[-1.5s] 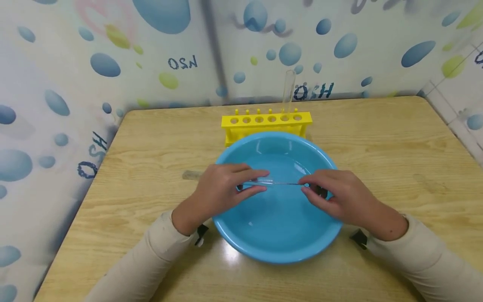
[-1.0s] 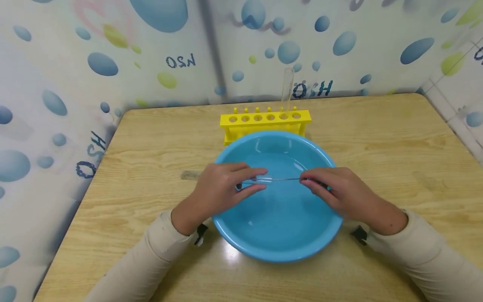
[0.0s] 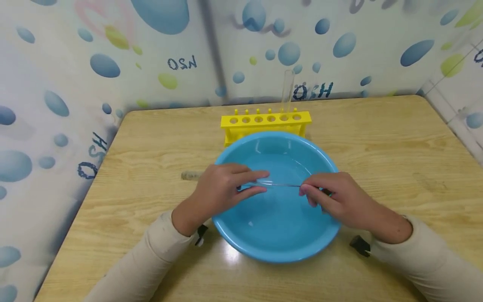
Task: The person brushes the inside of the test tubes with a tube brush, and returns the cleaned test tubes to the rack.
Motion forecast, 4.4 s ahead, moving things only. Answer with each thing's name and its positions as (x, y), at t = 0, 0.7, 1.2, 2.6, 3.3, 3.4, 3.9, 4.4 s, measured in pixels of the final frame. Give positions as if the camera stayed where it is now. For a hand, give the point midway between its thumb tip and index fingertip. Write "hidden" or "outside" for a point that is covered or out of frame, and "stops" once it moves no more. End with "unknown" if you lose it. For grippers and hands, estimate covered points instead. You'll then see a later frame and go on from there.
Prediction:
right hand: (298, 195) (300, 194) (302, 188) (295, 185) (293, 195) (293, 198) (303, 194) (308, 191)

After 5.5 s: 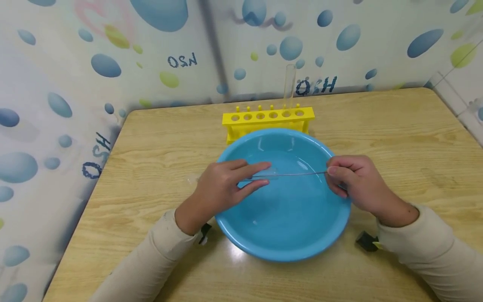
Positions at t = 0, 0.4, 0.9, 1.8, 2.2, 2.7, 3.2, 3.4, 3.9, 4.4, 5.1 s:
clear glass test tube: (232, 178) (232, 178) (230, 179) (226, 177) stops
wire test tube brush: (266, 175) (272, 173) (277, 170) (306, 157) (302, 160) (299, 163) (297, 165) (296, 166) (294, 167) (276, 173) (254, 180)
right hand: (327, 174) (338, 169) (348, 163) (363, 144) (358, 146) (354, 149) (353, 151) (351, 152) (348, 152) unknown

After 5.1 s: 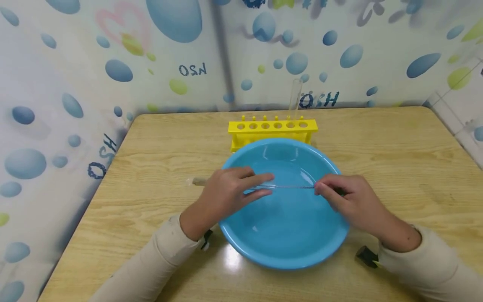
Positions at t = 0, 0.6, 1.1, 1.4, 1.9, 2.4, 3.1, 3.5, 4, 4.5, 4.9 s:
right hand: (311, 190) (302, 200) (303, 196) (302, 198) (301, 201) (307, 199) (308, 203) (309, 203) (306, 198) stops

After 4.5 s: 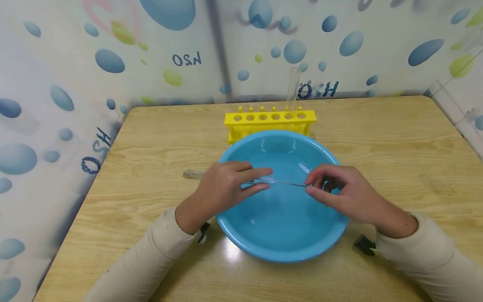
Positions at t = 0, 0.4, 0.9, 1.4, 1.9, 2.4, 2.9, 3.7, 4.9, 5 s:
wire test tube brush: (250, 180) (249, 180) (250, 180) (252, 183) (257, 182) (270, 175) (308, 164) (303, 160) (299, 163) (299, 163)
left hand: (265, 183) (265, 183) (266, 186) (268, 189) (269, 186) (263, 175) stops
right hand: (303, 188) (302, 190) (304, 191) (306, 198) (316, 194) (340, 178) (375, 160) (357, 148) (347, 150) (346, 150)

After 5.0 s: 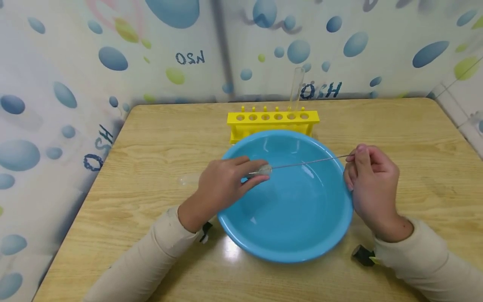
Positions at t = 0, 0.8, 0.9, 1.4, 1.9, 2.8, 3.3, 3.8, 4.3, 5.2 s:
wire test tube brush: (302, 164) (298, 164) (298, 164) (261, 176) (254, 179) (256, 178) (257, 181) (256, 178) stops
left hand: (263, 173) (263, 174) (264, 175) (267, 181) (268, 184) (269, 186) (269, 186) (268, 184) (270, 181) (266, 179)
right hand: (350, 152) (346, 154) (343, 155) (315, 172) (305, 183) (315, 185) (315, 192) (314, 186) (315, 187) (313, 179)

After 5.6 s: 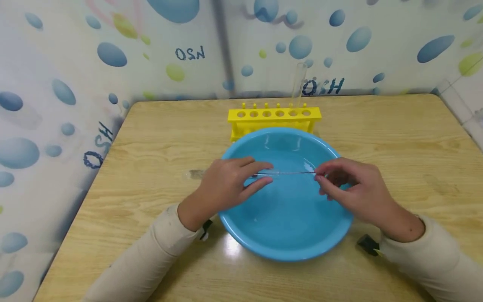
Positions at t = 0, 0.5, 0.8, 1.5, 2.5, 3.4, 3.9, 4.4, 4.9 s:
wire test tube brush: (257, 174) (258, 173) (259, 174) (257, 175) (258, 176) (258, 178) (263, 177) (265, 176) (267, 175)
right hand: (313, 178) (316, 172) (314, 174) (311, 177) (313, 182) (312, 187) (323, 186) (327, 182) (329, 180)

